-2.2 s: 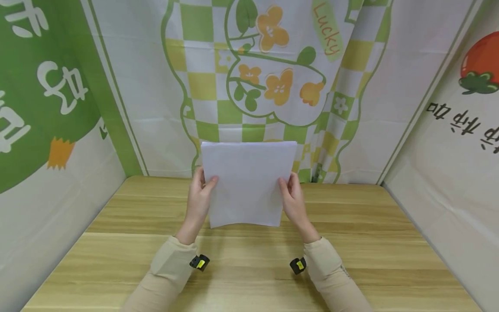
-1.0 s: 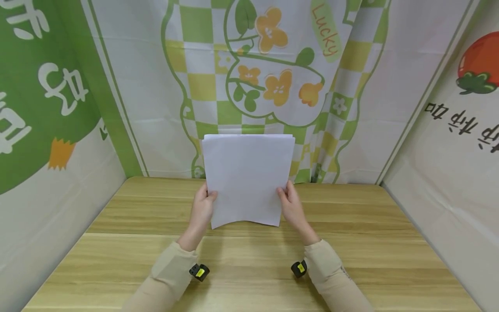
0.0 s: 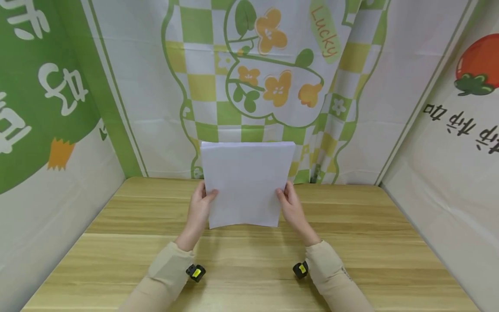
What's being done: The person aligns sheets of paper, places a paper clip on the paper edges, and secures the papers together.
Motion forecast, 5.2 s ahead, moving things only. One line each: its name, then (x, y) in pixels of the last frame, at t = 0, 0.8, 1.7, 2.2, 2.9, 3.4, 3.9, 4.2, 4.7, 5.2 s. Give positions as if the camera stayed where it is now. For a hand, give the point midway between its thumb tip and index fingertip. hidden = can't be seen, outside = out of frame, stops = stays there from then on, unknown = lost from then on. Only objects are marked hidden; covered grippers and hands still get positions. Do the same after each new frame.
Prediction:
left hand: (210, 184) (209, 190) (209, 192) (210, 189) (211, 177) (212, 176) (209, 174) stops
right hand: (270, 185) (267, 193) (270, 192) (268, 190) (271, 178) (271, 173) (271, 177) (273, 174) stops

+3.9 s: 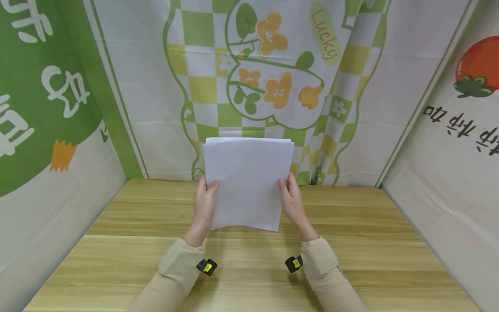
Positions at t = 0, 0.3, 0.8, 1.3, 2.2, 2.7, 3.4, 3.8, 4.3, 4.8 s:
left hand: (210, 176) (208, 175) (210, 177) (209, 174) (205, 161) (207, 161) (207, 162) (206, 163) (206, 168) (206, 168)
right hand: (272, 178) (274, 175) (275, 175) (275, 173) (277, 166) (277, 164) (279, 165) stops

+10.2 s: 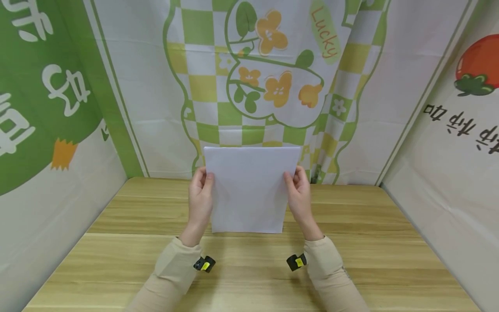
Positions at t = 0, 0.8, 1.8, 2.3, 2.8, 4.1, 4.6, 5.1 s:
left hand: (208, 170) (209, 173) (209, 180) (207, 179) (206, 168) (201, 154) stops
right hand: (279, 170) (278, 172) (274, 182) (273, 182) (273, 181) (276, 180) (276, 181) (282, 183)

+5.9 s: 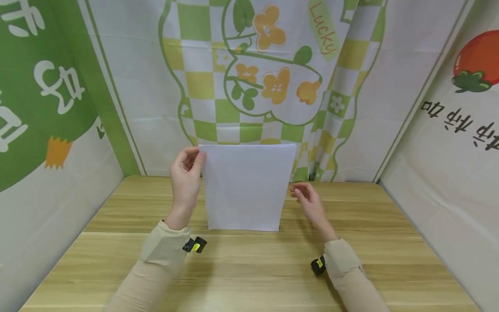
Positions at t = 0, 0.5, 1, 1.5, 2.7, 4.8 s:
right hand: (287, 187) (287, 188) (285, 188) (283, 190) (280, 188) (274, 178)

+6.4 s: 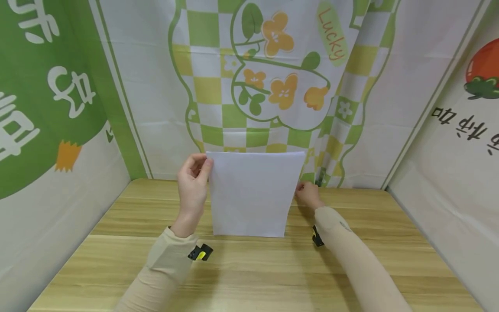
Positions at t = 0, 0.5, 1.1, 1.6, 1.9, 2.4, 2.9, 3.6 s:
small purple paper clip: hidden hidden (301, 183) (303, 178) (302, 175) (305, 173) (298, 173) (283, 168)
right hand: (289, 191) (290, 187) (294, 181) (295, 177) (295, 175) (298, 170) (291, 169) (275, 163)

